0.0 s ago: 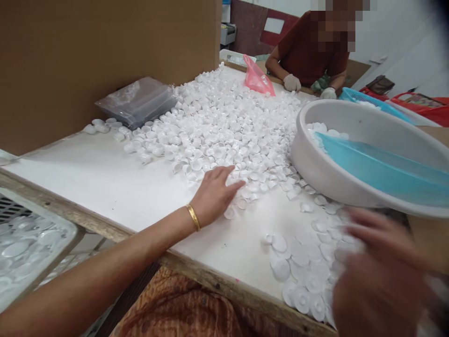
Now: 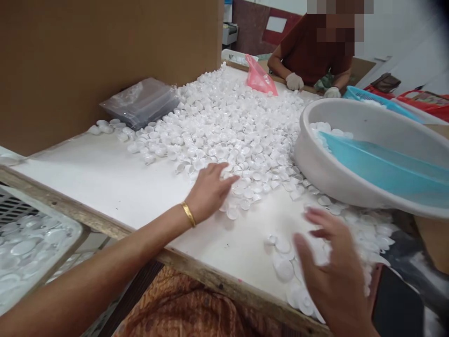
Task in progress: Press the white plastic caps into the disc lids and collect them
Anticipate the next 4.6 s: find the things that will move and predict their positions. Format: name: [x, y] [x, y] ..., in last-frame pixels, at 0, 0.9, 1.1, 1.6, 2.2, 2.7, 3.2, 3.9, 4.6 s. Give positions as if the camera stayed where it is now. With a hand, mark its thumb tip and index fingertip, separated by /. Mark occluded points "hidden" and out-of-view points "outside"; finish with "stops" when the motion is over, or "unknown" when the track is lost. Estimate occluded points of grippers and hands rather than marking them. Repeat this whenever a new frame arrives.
small white plastic cap: hidden hidden [204, 215] [200, 240] stops
small white plastic cap: hidden hidden [223, 218] [212, 233] stops
small white plastic cap: hidden hidden hidden [233, 222] [220, 216] [218, 218] [221, 214] stops
left hand: [226, 185]/[235, 178] [199, 200]/[202, 196] [204, 219]/[204, 213] [182, 195]/[182, 196] [186, 195]/[186, 187] [192, 194]/[194, 188] [198, 197]/[196, 201] [210, 203]/[209, 198] [208, 185]/[210, 180]
right hand: [287, 240]/[291, 220] [227, 214]/[227, 214] [223, 222]/[226, 223] [228, 220]/[222, 217] [218, 215]/[217, 220] [227, 214]/[228, 226] [235, 210]/[233, 215] [242, 207]/[239, 212] [235, 201]/[229, 195]

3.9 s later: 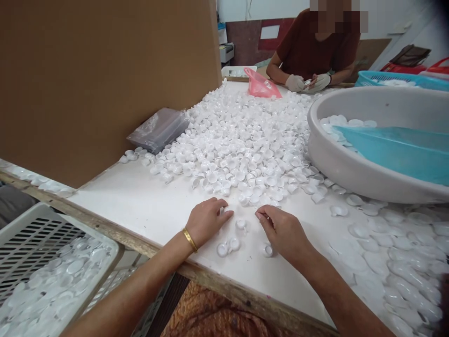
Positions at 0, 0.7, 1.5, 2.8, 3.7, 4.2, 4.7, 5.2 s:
white disc lid: hidden hidden hidden hidden hidden [318, 245] [223, 211] [216, 204]
left hand: [229, 213]/[227, 208] [225, 196]/[225, 191] [218, 196]/[217, 200] [229, 190]/[227, 197] [223, 224]/[221, 208] [219, 225]/[221, 208] [202, 211]/[209, 203] [206, 210]/[215, 204]
right hand: [261, 215]/[259, 220] [253, 209]/[246, 203] [250, 218]/[242, 214] [270, 214]/[261, 203] [311, 231]/[305, 225] [310, 248]/[315, 236] [226, 219]/[219, 201] [217, 210]/[213, 197]

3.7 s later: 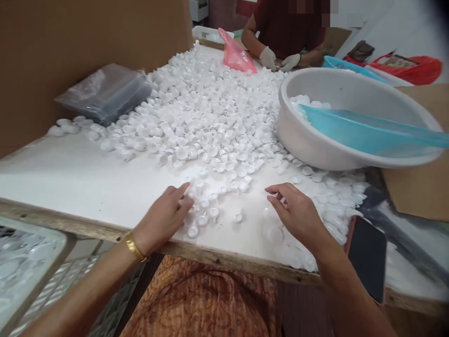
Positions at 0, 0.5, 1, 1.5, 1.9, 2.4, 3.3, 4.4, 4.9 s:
white disc lid: hidden [276, 208] [192, 187] [185, 181] [190, 179] [192, 180] [173, 197] hidden hidden
left hand: [191, 199]/[190, 185] [188, 200]/[190, 184] [169, 189]/[176, 180] [173, 187]/[184, 181] [179, 188]/[189, 183] [182, 191]/[192, 181] [165, 213]/[175, 203] [172, 195]/[178, 192] [178, 192]/[174, 195]
right hand: [271, 197]/[267, 193] [270, 212]/[274, 202] [195, 194]/[187, 176] [186, 188]/[181, 174] [194, 186]/[185, 171] [195, 183]/[188, 176] [233, 200]/[226, 188] [187, 193]/[183, 188] [183, 193]/[180, 190]

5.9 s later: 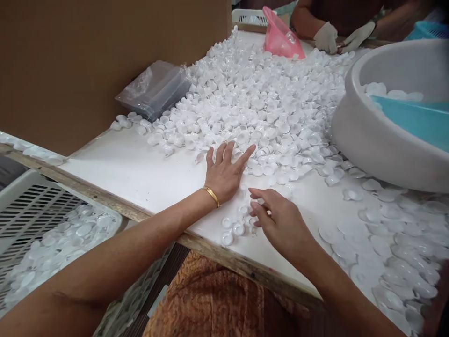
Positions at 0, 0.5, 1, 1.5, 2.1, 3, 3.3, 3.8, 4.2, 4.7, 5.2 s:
white disc lid: hidden hidden hidden [324, 229] [260, 221] [227, 208] hidden hidden hidden hidden hidden
left hand: [242, 164]/[251, 145] [248, 168]/[254, 150] [228, 165]/[230, 146] [223, 191]/[226, 174] [215, 218]/[220, 210] [224, 199]/[229, 193] [229, 185]/[234, 175] [240, 189]/[242, 177] [251, 198]/[251, 170] [248, 189]/[253, 167] [233, 184]/[236, 163]
right hand: [254, 202]/[247, 191] [285, 204]/[274, 188] [351, 223]/[346, 214] [318, 235]/[322, 236] [257, 224]/[255, 222] [236, 226]/[227, 221] [235, 227]/[225, 225] [233, 230]/[225, 223] unknown

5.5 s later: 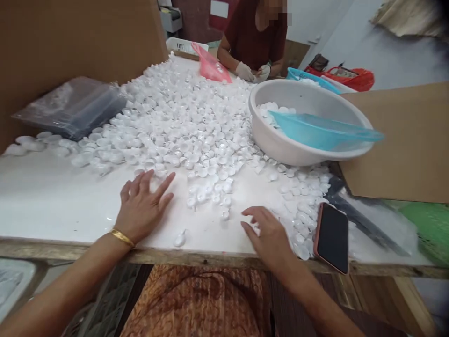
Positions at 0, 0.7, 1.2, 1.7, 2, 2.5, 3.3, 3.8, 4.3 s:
small white plastic cap: [180, 240] [193, 217] hidden hidden hidden hidden hidden hidden hidden
white disc lid: hidden [252, 212] [191, 218] [190, 220] [189, 222] [187, 225] hidden hidden [186, 226]
left hand: [172, 192]/[176, 174] [194, 222]/[195, 215] [185, 215]/[190, 214] [188, 218]/[186, 218] [188, 219]/[185, 220] [185, 225]/[182, 223] [193, 194]/[200, 172] [197, 194]/[209, 176] [168, 187]/[169, 166]
right hand: [244, 223]/[240, 216] [264, 212]/[265, 211] [199, 222]/[196, 228] [201, 232]/[192, 231] [202, 234]/[189, 230] [190, 230]/[181, 217] [191, 227]/[194, 191] [197, 225]/[196, 189] [195, 227]/[200, 190]

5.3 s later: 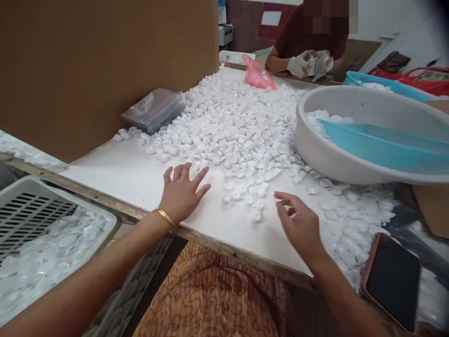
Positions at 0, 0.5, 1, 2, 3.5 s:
white disc lid: [192, 204] [176, 199] stops
white disc lid: hidden [284, 209] [224, 207] [221, 212] hidden
left hand: [208, 186]/[208, 170] [227, 209]/[225, 200] [221, 208]/[223, 204] [221, 210]/[217, 208] [224, 193]/[232, 187]
right hand: [278, 205]/[274, 194] [281, 209]/[284, 210] [233, 215]/[227, 216] [234, 227]/[222, 212] [279, 202]/[273, 202]

